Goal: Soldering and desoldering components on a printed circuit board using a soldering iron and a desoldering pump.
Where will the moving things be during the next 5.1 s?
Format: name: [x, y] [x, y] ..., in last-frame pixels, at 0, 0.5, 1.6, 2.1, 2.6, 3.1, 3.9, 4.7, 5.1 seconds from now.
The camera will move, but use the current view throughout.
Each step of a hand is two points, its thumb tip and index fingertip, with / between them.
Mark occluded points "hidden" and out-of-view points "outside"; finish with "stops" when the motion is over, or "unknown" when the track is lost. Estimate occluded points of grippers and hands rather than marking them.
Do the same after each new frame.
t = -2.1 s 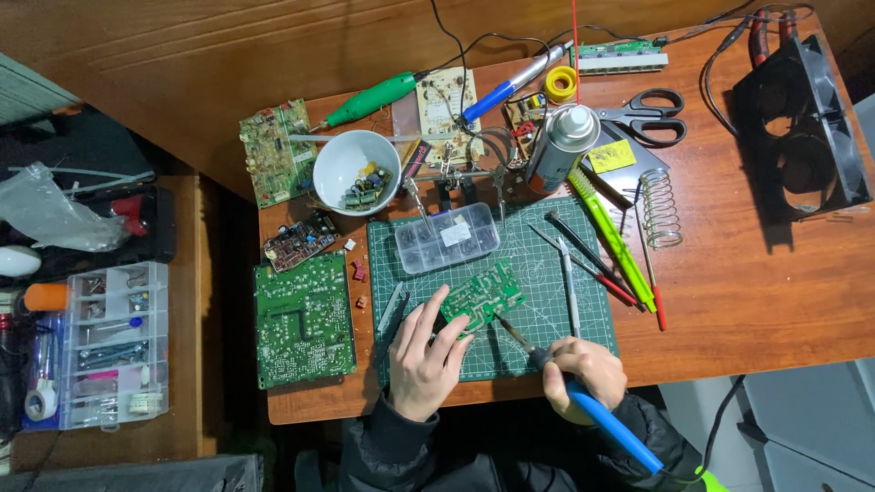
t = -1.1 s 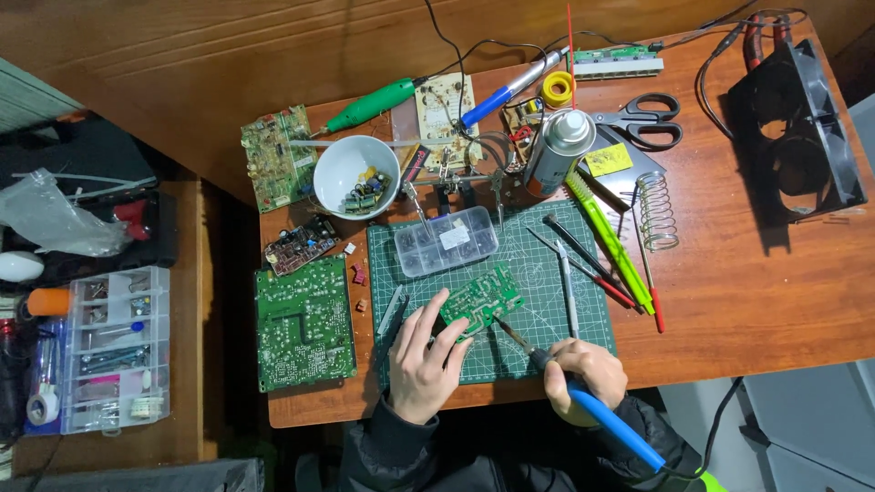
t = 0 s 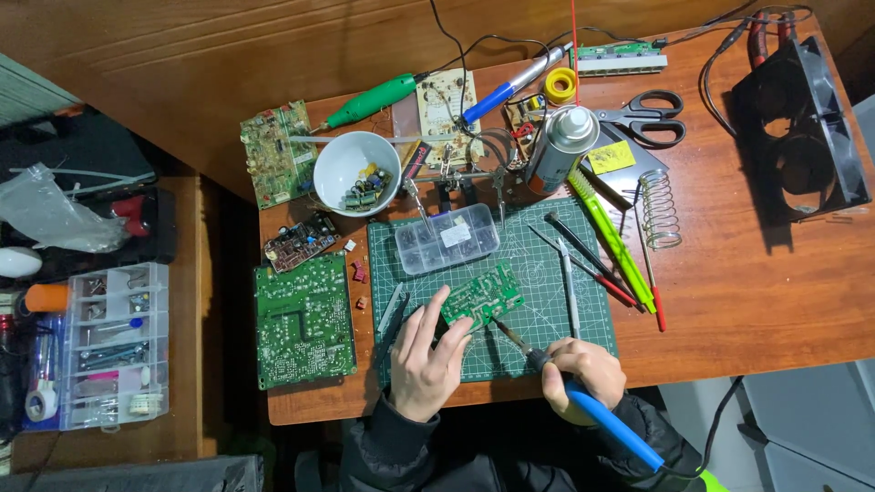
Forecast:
blue-handled soldering iron: [576, 392] [577, 395] [590, 383] stops
right hand: [546, 364]/[556, 374] [548, 365]/[557, 377] [564, 350]/[567, 366] stops

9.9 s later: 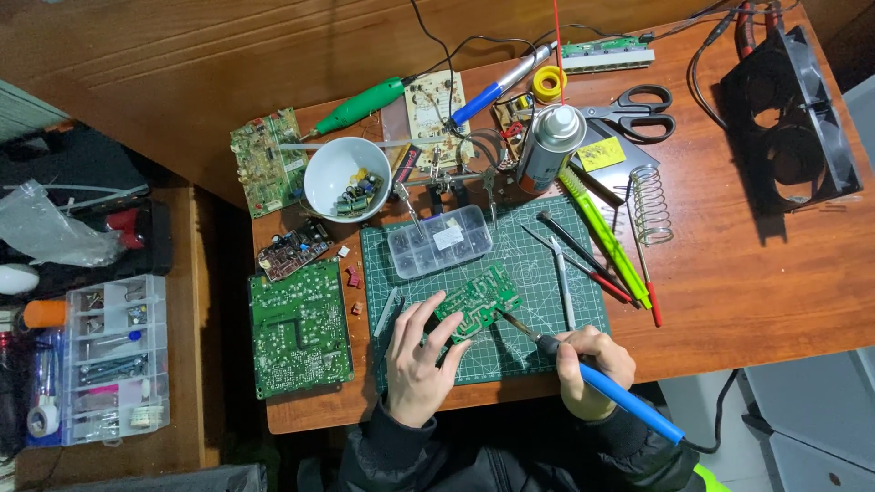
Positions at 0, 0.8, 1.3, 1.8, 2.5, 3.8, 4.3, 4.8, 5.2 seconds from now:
left hand: [466, 336]/[458, 315] [467, 338]/[456, 314] [467, 339]/[452, 310] [464, 341]/[447, 304] [464, 339]/[446, 301] [464, 341]/[449, 307] stops

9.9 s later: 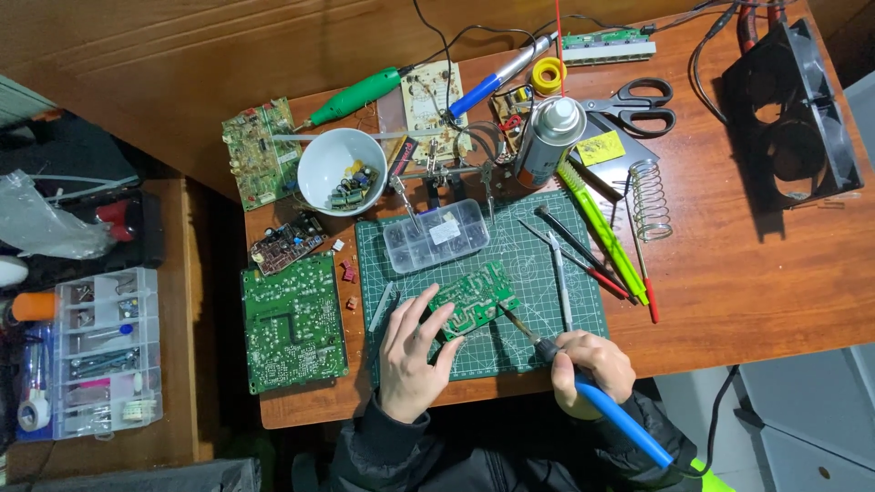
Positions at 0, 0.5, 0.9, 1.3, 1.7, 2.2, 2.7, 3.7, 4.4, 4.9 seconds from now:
left hand: [458, 335]/[450, 307] [459, 334]/[449, 306] [459, 334]/[449, 306] [459, 334]/[450, 307] [459, 334]/[450, 307] [458, 334]/[450, 306] [460, 335]/[448, 305] [459, 334]/[449, 306] [463, 338]/[451, 309] [484, 333]/[456, 286]

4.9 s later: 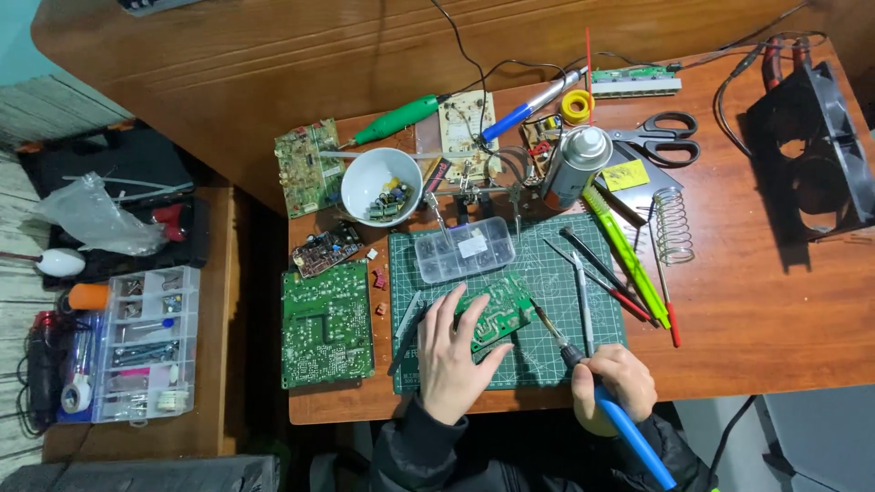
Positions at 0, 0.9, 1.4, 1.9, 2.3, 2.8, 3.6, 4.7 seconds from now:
left hand: [508, 345]/[484, 298] [496, 350]/[503, 312] [515, 353]/[488, 296] [537, 335]/[491, 281] [524, 333]/[495, 282] [515, 335]/[465, 285] [500, 343]/[470, 305] [500, 343]/[468, 303]
right hand: [579, 362]/[583, 368] [583, 374]/[586, 378] [586, 374]/[588, 378] [587, 377]/[588, 378] [593, 376]/[594, 380] [579, 367]/[581, 373] stops

